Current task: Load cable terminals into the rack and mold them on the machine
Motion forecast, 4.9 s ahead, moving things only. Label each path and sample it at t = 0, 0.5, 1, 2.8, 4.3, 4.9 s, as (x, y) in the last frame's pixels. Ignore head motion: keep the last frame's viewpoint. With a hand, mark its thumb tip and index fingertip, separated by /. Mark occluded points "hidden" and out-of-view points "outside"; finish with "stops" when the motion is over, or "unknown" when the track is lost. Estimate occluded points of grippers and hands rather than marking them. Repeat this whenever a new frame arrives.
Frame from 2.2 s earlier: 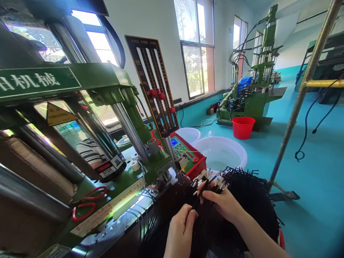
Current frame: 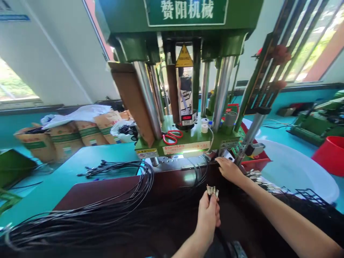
black cable bunch with metal terminals: (213, 204) (215, 208) (235, 214) (231, 213) stops
metal terminal rack bar: (198, 166) (226, 180) (237, 186) (233, 185) (232, 188) (231, 188)
left hand: (216, 190)/(217, 198) (225, 197)/(220, 201) (247, 207)/(244, 207) (239, 194)/(232, 197) (232, 189)/(226, 196) (220, 184)/(218, 197)
right hand: (221, 166)/(214, 161) (240, 193)/(232, 189) (250, 196)/(238, 189) (250, 200)/(237, 192) stops

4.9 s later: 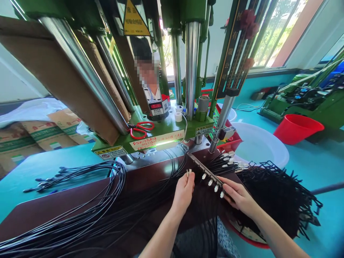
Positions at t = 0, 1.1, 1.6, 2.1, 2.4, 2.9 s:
black cable bunch with metal terminals: (206, 197) (206, 204) (205, 204) (194, 185) (188, 176) (190, 173)
metal terminal rack bar: (207, 173) (201, 180) (199, 181) (182, 178) (171, 175) (173, 166)
left hand: (195, 172)/(194, 184) (194, 176)/(191, 194) (195, 178)/(189, 196) (200, 204)/(199, 196) (182, 225)/(186, 220) (154, 161)/(154, 162)
right hand: (222, 185)/(212, 178) (223, 191)/(212, 183) (223, 196)/(212, 185) unknown

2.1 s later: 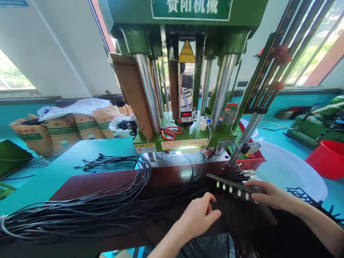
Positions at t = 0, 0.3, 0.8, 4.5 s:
black cable bunch with metal terminals: (212, 192) (204, 187) (204, 179) (204, 179)
metal terminal rack bar: (209, 179) (198, 176) (199, 166) (199, 166)
black cable bunch with molded plugs: (197, 169) (197, 169) (197, 169) (192, 155)
left hand: (219, 212)/(218, 204) (203, 226)/(206, 223) (177, 162)/(177, 164) (197, 156)/(200, 157)

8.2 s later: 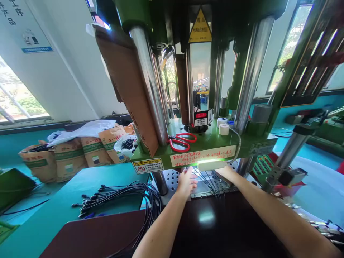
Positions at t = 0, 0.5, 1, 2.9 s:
left hand: (194, 166)/(194, 171) (186, 173)/(188, 171) (192, 168)/(191, 168) (200, 168)/(198, 167)

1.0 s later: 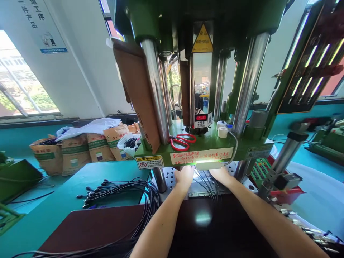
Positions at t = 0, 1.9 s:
left hand: (191, 168)/(191, 168) (198, 169)/(196, 168)

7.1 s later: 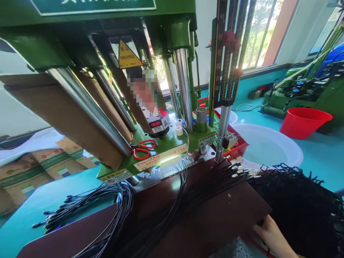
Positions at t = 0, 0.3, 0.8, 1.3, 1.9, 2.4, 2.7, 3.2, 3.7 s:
black cable bunch with metal terminals: hidden hidden (213, 181) (216, 179) (223, 184) (230, 198) (233, 185) (239, 171) (240, 172)
right hand: (250, 219)/(250, 212) (252, 216)/(250, 210) (261, 224)/(255, 204) (274, 223)/(263, 208) (238, 177)/(229, 172) (244, 195)/(238, 205) (252, 186)/(238, 168) (250, 172)/(247, 170) (256, 165)/(255, 165)

